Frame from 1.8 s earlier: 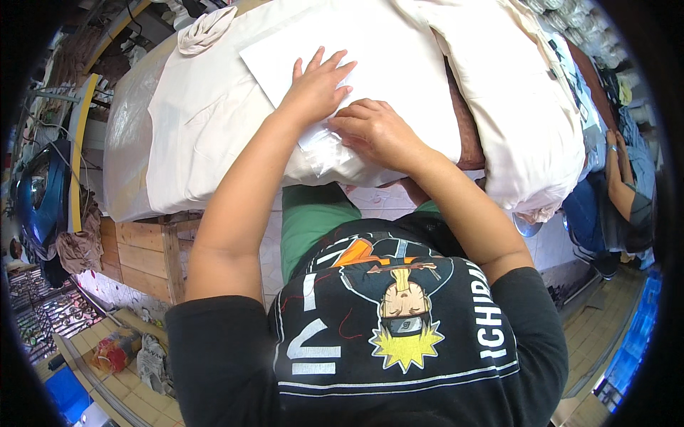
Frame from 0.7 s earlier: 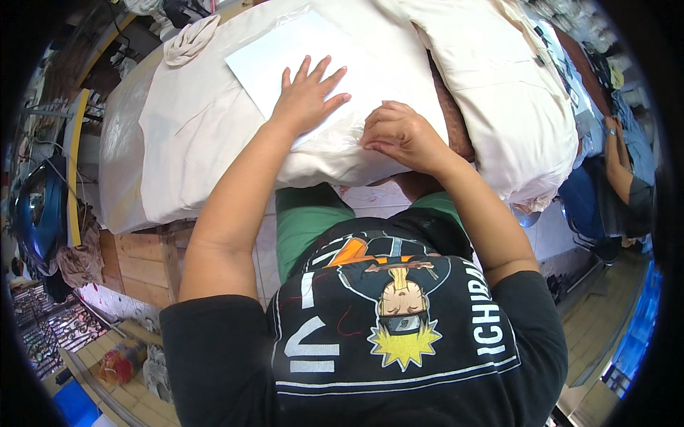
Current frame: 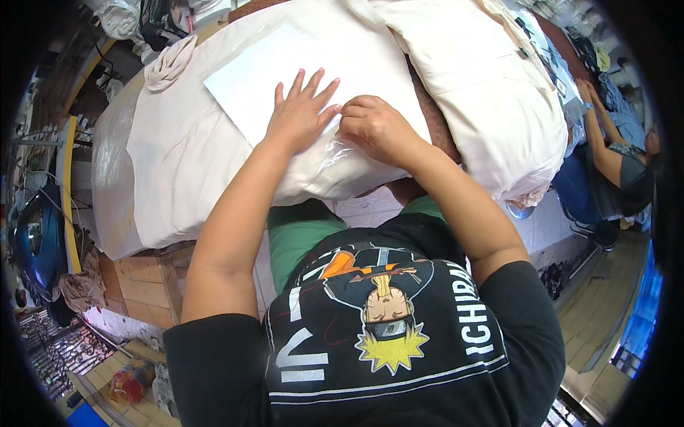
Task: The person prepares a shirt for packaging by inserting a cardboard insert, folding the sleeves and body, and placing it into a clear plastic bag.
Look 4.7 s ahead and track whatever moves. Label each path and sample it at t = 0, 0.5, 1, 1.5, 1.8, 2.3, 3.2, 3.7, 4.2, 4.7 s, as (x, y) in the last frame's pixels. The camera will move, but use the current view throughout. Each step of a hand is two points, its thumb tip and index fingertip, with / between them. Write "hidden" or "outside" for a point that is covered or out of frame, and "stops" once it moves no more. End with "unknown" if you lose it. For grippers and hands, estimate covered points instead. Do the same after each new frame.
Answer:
clear plastic bag: (291, 104) (295, 104) (295, 104) (300, 101) (302, 100) (302, 100) (311, 125) (311, 125) (313, 117) (319, 111)
left hand: (338, 107)/(337, 81) (336, 108)/(336, 81) (344, 95)/(343, 67) (354, 100)/(347, 73) (355, 101)/(350, 72) (361, 102)/(365, 78) (478, 351)/(512, 339) (482, 398)/(503, 395) (336, 145)/(331, 134) (318, 124)/(319, 120)
right hand: (351, 137)/(347, 132) (454, 95)/(472, 71) (373, 115)/(358, 101) (375, 121)/(374, 118) (399, 121)/(396, 113) (391, 109)/(385, 102) (454, 157)/(452, 147) (455, 115)/(452, 109) (392, 158)/(386, 151) (422, 126)/(414, 120)

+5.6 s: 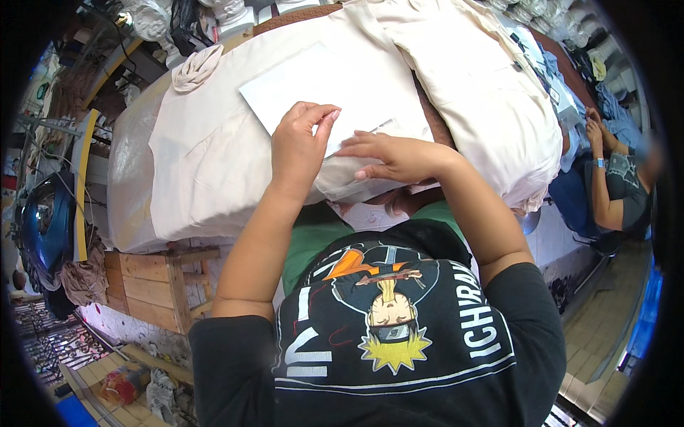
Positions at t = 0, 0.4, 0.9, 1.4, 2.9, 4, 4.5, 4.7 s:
white and grey cardboard insert: (315, 98) (318, 104) (317, 106) (323, 111) (315, 108) (351, 61) (337, 53) (353, 52)
clear plastic bag: (331, 117) (336, 126) (347, 137) (348, 128) (334, 130) (372, 95) (360, 85) (378, 87)
left hand: (334, 115)/(334, 112) (355, 137)/(347, 115) (352, 150)/(347, 118) (368, 191)/(370, 158) (279, 135)/(287, 135) (297, 77)/(318, 74) (282, 74)/(301, 68) unknown
right hand: (359, 176)/(341, 150) (383, 178)/(376, 164) (421, 215)/(414, 195) (415, 194)/(410, 174) (340, 171)/(335, 135) (376, 141)/(352, 102) (379, 141)/(360, 94) (377, 141)/(363, 95)

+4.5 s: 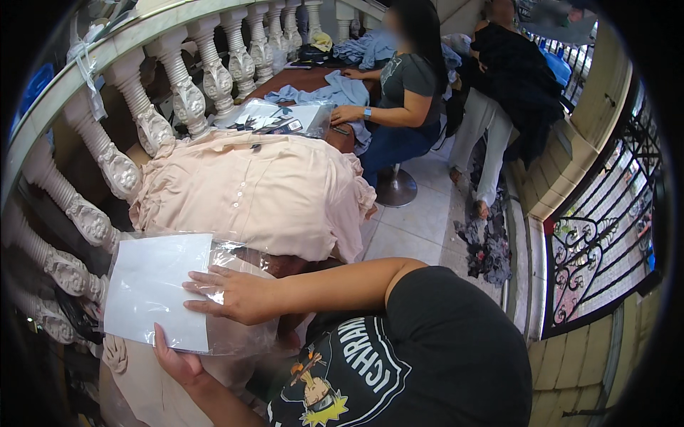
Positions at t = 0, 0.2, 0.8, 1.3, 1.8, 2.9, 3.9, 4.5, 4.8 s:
white and grey cardboard insert: (160, 290) (162, 289) (156, 295) (165, 311) (186, 314) (187, 313) (179, 317) (199, 308) (187, 304)
clear plastic bag: (187, 294) (189, 292) (183, 295) (187, 308) (199, 321) (200, 315) (185, 332) (202, 305) (184, 310)
right hand: (224, 313)/(188, 303) (224, 313)/(190, 302) (226, 310)/(195, 300) (231, 319)/(202, 312) (244, 325)/(221, 316) (245, 329)/(222, 317) (236, 330)/(199, 297) (227, 297)/(193, 279) (227, 282)/(194, 261)

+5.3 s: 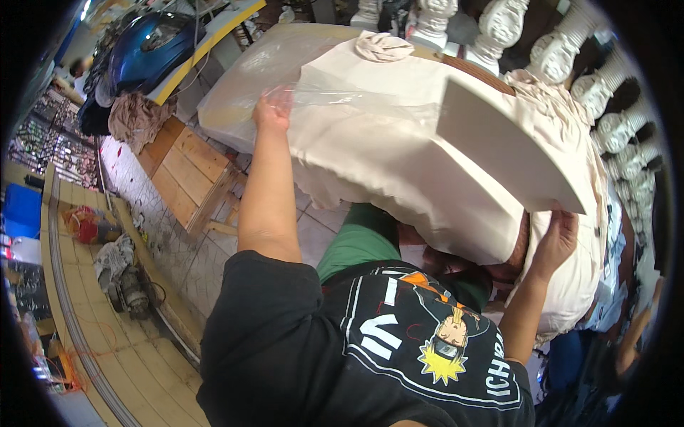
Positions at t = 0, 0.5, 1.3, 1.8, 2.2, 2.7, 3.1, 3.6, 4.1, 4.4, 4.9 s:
white and grey cardboard insert: (502, 149) (472, 119) (433, 81) (424, 66) (323, 103) (298, 113) (276, 115) (197, 166) (192, 175) (198, 168) (199, 169)
clear plastic bag: (347, 104) (291, 110) (252, 101) (246, 105) (246, 105) (232, 113) (200, 135) (179, 208) (166, 206) (174, 206) (172, 210)
left hand: (264, 90)/(267, 88) (222, 130)/(218, 130) (276, 111)/(236, 101) (331, 135)/(323, 118) (292, 140)/(276, 124) (237, 142)/(239, 143) (236, 134)/(234, 136) (201, 192)/(200, 195) (180, 213)/(182, 207) (196, 200)/(192, 207) (196, 196)/(180, 206)
right hand: (555, 209)/(558, 200) (534, 176)/(535, 168) (488, 123)/(491, 117) (471, 112)/(474, 103) (361, 132)/(350, 126) (349, 123)/(336, 116) (331, 125)/(322, 114) (385, 144)/(375, 129) (418, 148)/(411, 133) (441, 157)/(435, 140) (438, 150)/(432, 137)

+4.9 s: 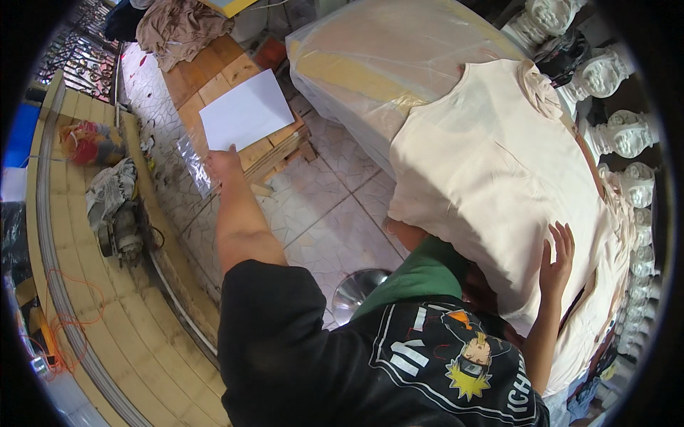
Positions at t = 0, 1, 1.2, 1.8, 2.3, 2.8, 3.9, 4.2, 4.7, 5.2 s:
white and grey cardboard insert: (246, 113) (324, 16) (486, 122) (602, 189) (506, 166) (500, 155) (494, 151) (494, 154) stops
clear plastic bag: (200, 161) (227, 149) stops
left hand: (234, 148)/(210, 154) (221, 78)/(219, 67) (396, 72)/(395, 52) (528, 135)/(524, 110) (456, 130)/(445, 100) (423, 127)/(405, 107) (440, 132)/(425, 106) (491, 165)/(477, 121) (486, 174)/(472, 128) unknown
right hand: (550, 242)/(552, 227) (549, 239)/(568, 215) (561, 238)/(603, 223) (592, 257)/(592, 243) (542, 212)/(538, 208) (537, 195)/(537, 193) (529, 191)/(533, 176) stops

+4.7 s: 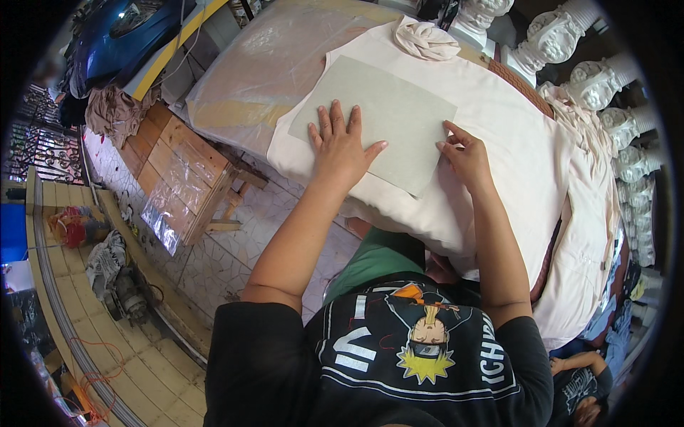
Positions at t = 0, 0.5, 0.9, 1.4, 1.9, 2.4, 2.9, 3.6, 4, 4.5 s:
right hand: (440, 145)/(445, 125) (437, 146)/(443, 126) (437, 147)/(442, 128) (436, 146)/(442, 127) (436, 146)/(441, 128) (436, 148)/(442, 128) (436, 147)/(441, 128) (445, 154)/(452, 135) (515, 221)/(524, 203) (497, 301)/(501, 297)

